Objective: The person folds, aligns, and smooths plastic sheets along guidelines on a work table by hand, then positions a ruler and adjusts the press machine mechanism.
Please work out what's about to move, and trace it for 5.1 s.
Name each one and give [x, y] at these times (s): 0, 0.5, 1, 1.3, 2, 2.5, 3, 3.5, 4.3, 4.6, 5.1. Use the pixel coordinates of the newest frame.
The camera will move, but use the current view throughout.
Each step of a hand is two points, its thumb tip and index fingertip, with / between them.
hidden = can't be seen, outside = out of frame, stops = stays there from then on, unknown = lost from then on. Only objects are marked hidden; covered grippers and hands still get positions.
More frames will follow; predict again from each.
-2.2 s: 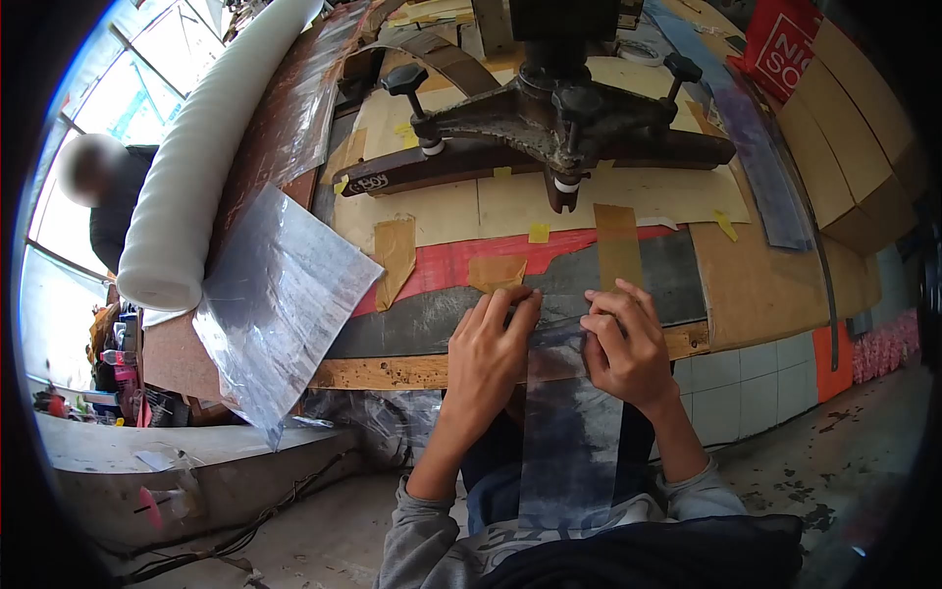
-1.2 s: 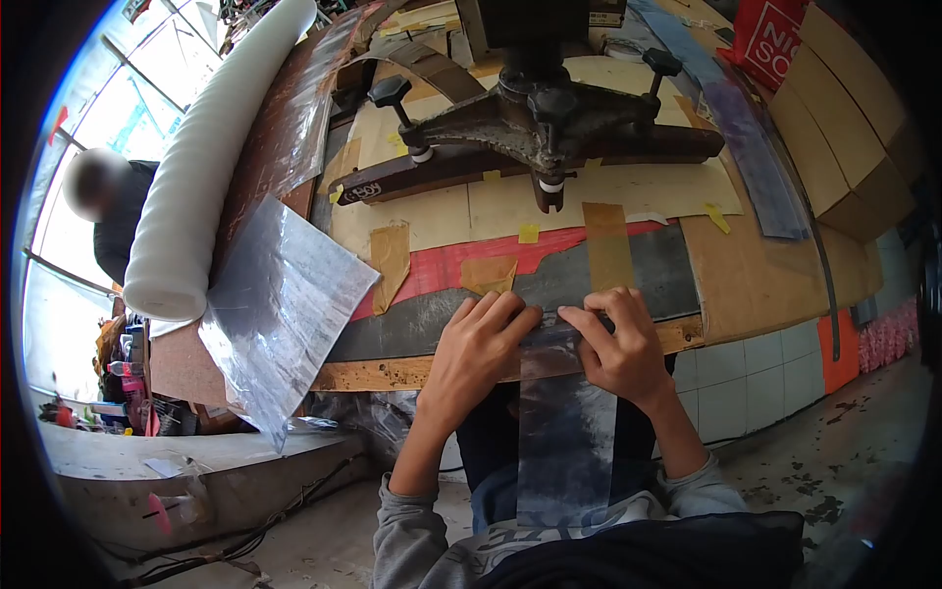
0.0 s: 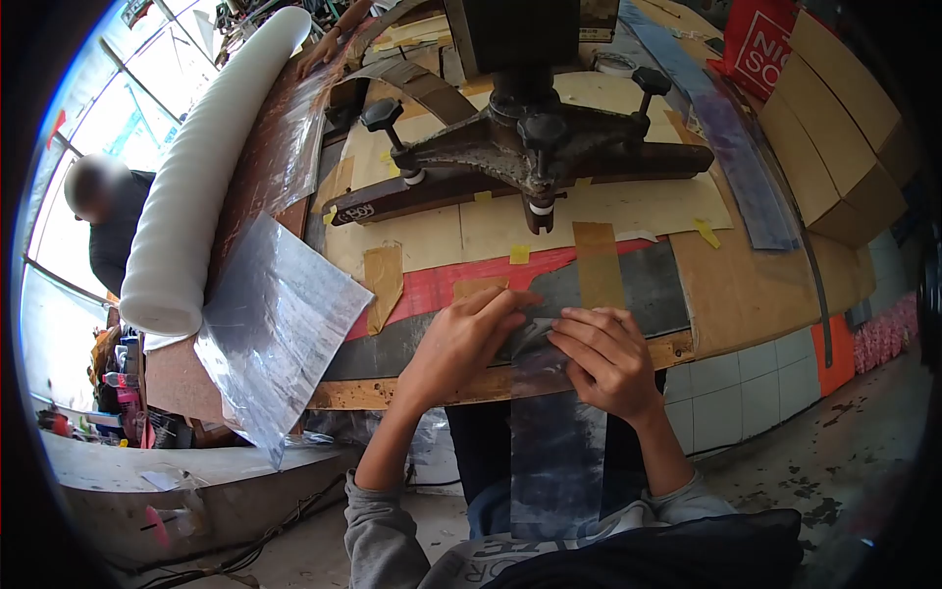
long clear plastic strip: [556, 427] [556, 446] [544, 436] [560, 467] [550, 496] [585, 507] [569, 478] [576, 490] [606, 510] [595, 496] [604, 460]
left hand: [529, 330]/[528, 306] [528, 305]/[525, 281] [510, 246]/[514, 239] [505, 407]/[497, 367] [547, 473]/[538, 470] [572, 515]/[572, 517] [536, 463]/[577, 446] [563, 481]/[566, 453] [580, 502]/[602, 476] [581, 494]/[602, 463] [578, 453]/[594, 421]
right hand: [570, 354]/[557, 338] [585, 381]/[580, 366] [610, 403]/[601, 375] [622, 400]/[615, 393] [668, 391]/[628, 406] [608, 349]/[583, 338] [588, 297]/[614, 255] [584, 319]/[610, 271] [569, 265]/[581, 255] [564, 242]/[575, 240] [560, 220]/[580, 223]

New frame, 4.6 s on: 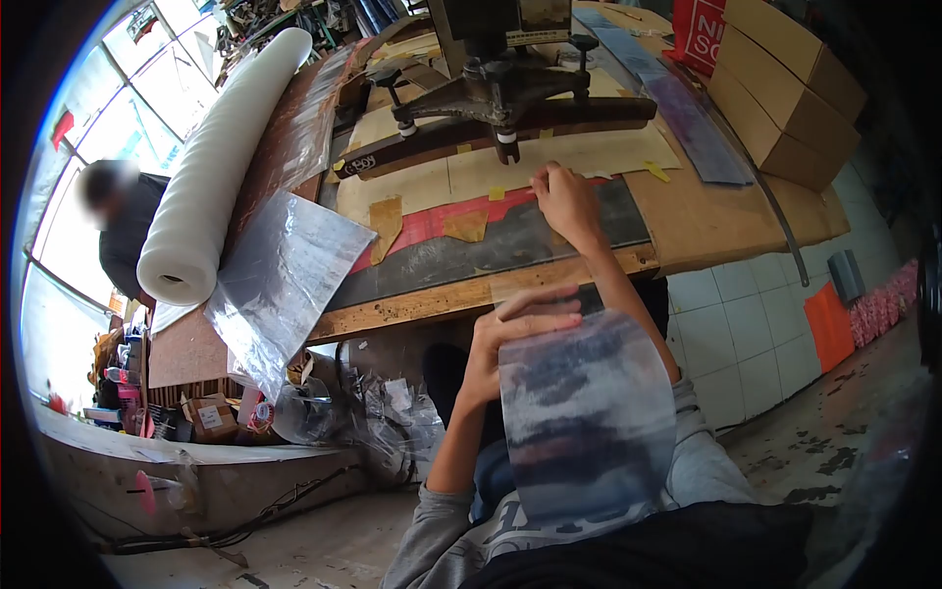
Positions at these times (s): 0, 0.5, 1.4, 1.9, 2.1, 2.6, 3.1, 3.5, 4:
long clear plastic strip: [586, 395] [591, 366] [583, 358] [580, 359] stops
left hand: [563, 356]/[577, 318] [559, 335]/[568, 298] stops
right hand: [532, 180]/[542, 181] [527, 166]/[545, 170] [513, 232]/[526, 186] stops

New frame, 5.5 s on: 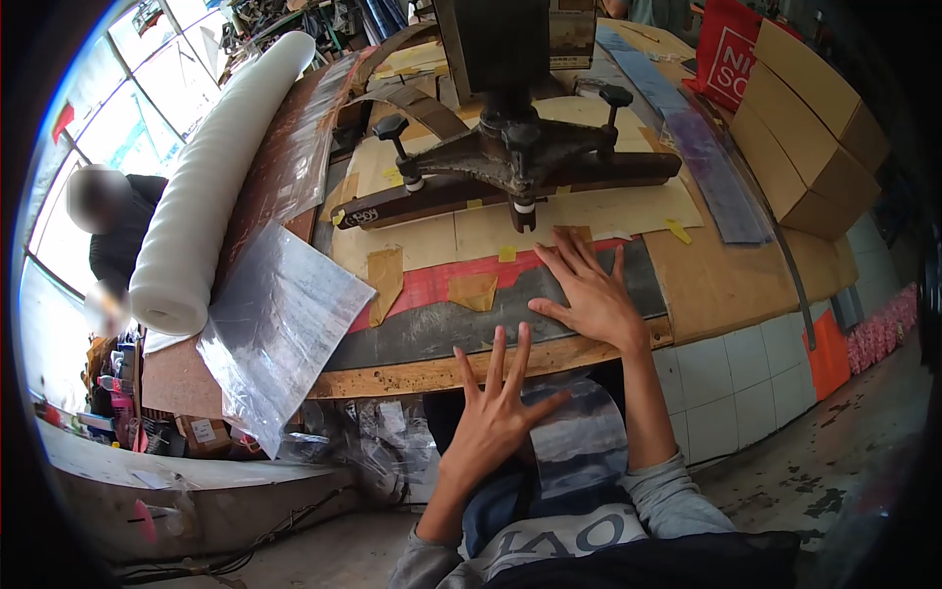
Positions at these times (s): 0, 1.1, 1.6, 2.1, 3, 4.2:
long clear plastic strip: [580, 430] [531, 444] [533, 440] [545, 442] [547, 426] [541, 433]
left hand: [534, 406]/[567, 390] [532, 424]/[562, 402] [533, 423]/[564, 399] [517, 396]/[564, 397] [499, 386]/[563, 383] [501, 377]/[560, 379]

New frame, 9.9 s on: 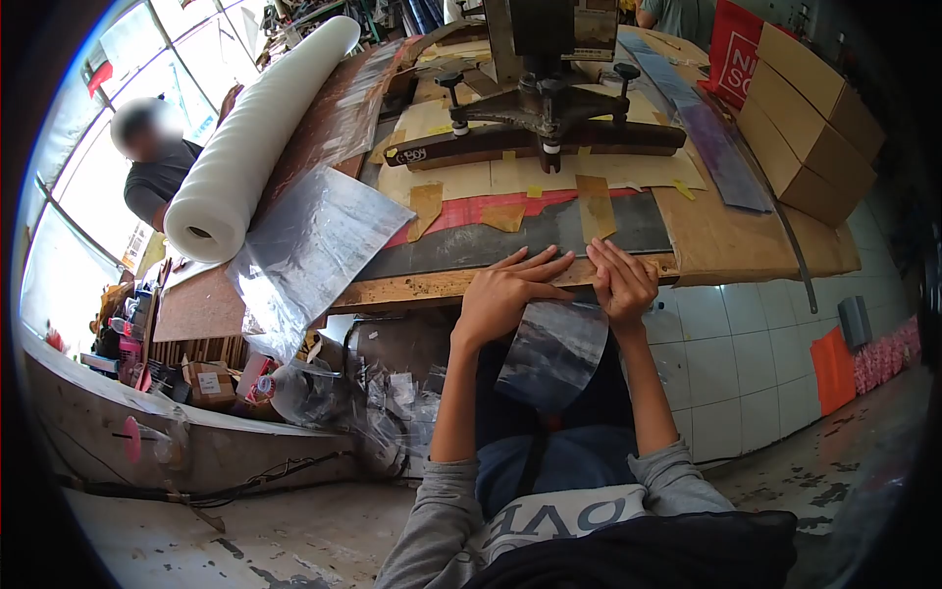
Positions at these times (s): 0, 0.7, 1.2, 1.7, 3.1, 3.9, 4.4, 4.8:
long clear plastic strip: [555, 348] [555, 348] [555, 348] [558, 346] [545, 360] [553, 351] [571, 341] [571, 336]
right hand: [602, 263]/[593, 249] [601, 263]/[594, 249] [601, 263]/[594, 250] [610, 212]/[609, 200] [579, 183]/[587, 167] [558, 215]/[568, 180] [553, 190]/[569, 173] [552, 198]/[571, 172]

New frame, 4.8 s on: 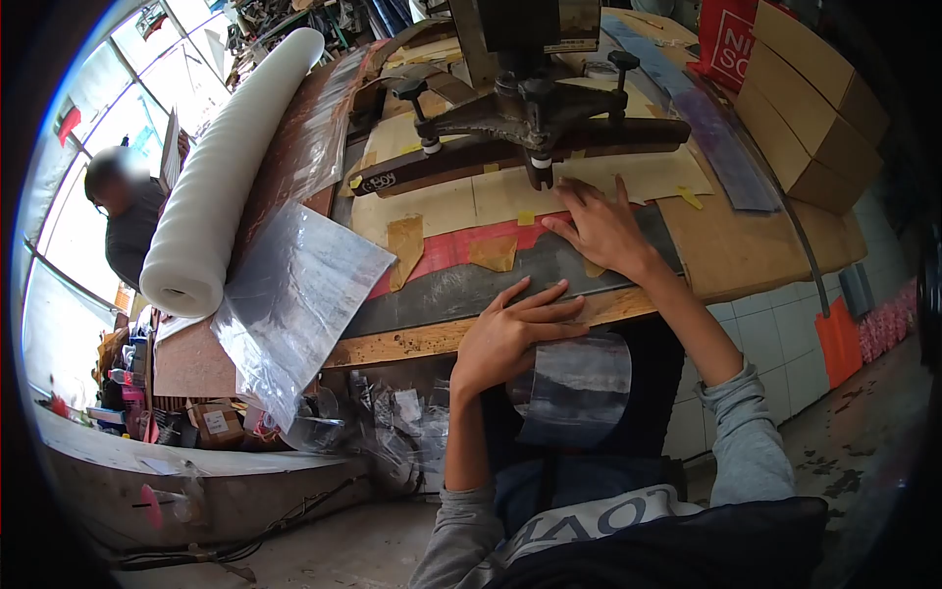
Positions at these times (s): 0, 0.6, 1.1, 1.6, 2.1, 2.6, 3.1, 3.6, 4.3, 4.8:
left hand: [537, 343]/[583, 328] [550, 345]/[585, 323] [548, 351]/[590, 337] [558, 352]/[589, 334] [561, 358]/[588, 330] [561, 356]/[589, 331] [554, 349]/[586, 330] stops
right hand: [546, 223]/[565, 189] [572, 244]/[583, 219] [573, 256]/[583, 217] [570, 251]/[580, 212] [570, 249]/[577, 207] [569, 250]/[576, 209] [569, 249]/[576, 208] stops

